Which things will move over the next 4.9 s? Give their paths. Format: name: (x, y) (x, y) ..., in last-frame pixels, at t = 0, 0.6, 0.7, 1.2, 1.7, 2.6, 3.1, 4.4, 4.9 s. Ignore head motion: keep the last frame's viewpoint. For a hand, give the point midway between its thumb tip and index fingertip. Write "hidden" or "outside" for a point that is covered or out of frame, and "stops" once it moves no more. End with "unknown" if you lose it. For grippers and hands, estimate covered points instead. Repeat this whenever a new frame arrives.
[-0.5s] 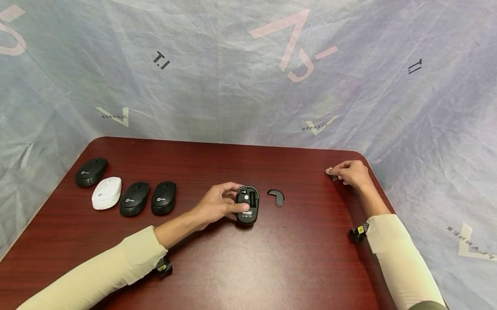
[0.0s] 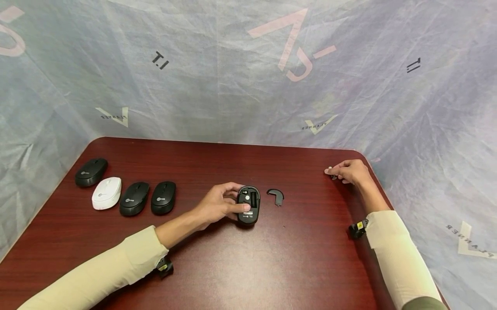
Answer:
small black and silver battery: (332, 173) (330, 173) (330, 173) (319, 170) (307, 170) (279, 181) (266, 185) (255, 194) (255, 193)
right hand: (331, 172) (331, 172) (330, 172) (319, 169) (309, 169) (281, 177) (268, 182) (254, 191) (255, 196)

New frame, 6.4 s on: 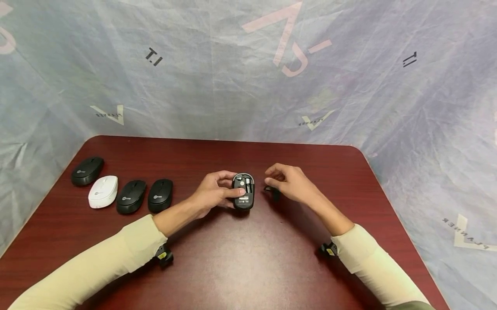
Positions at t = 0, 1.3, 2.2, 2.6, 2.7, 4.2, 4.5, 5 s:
black plastic battery cover: (273, 191) (269, 189) (272, 192) (269, 193) (268, 196) (271, 199) (269, 195) (267, 182)
right hand: (265, 179) (275, 190) (273, 197) (265, 197) (264, 199) (270, 201) (270, 196) (268, 184)

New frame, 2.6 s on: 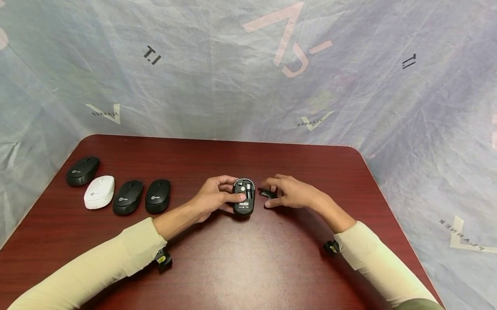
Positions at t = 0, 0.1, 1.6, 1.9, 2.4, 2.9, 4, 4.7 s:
black plastic battery cover: (269, 195) (268, 198) (271, 200) (270, 196) (269, 183) (262, 178) (251, 176) (248, 179)
left hand: (243, 190) (243, 190) (245, 191) (244, 190) (244, 187) (245, 180) (249, 183) (249, 183)
right hand: (264, 198) (263, 199) (269, 202) (269, 197) (267, 185) (262, 173) (252, 174) (247, 178)

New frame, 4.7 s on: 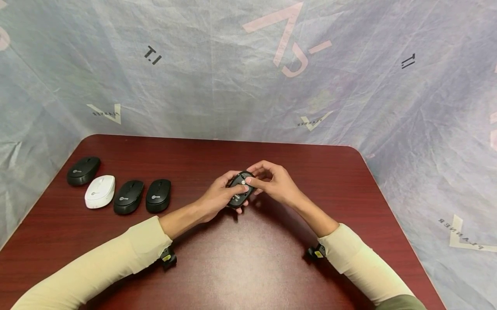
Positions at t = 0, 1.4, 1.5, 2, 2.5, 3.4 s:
left hand: (249, 182) (245, 185) (244, 187) (240, 195) (236, 199) (234, 199)
right hand: (247, 178) (250, 186) (249, 188) (246, 195) stops

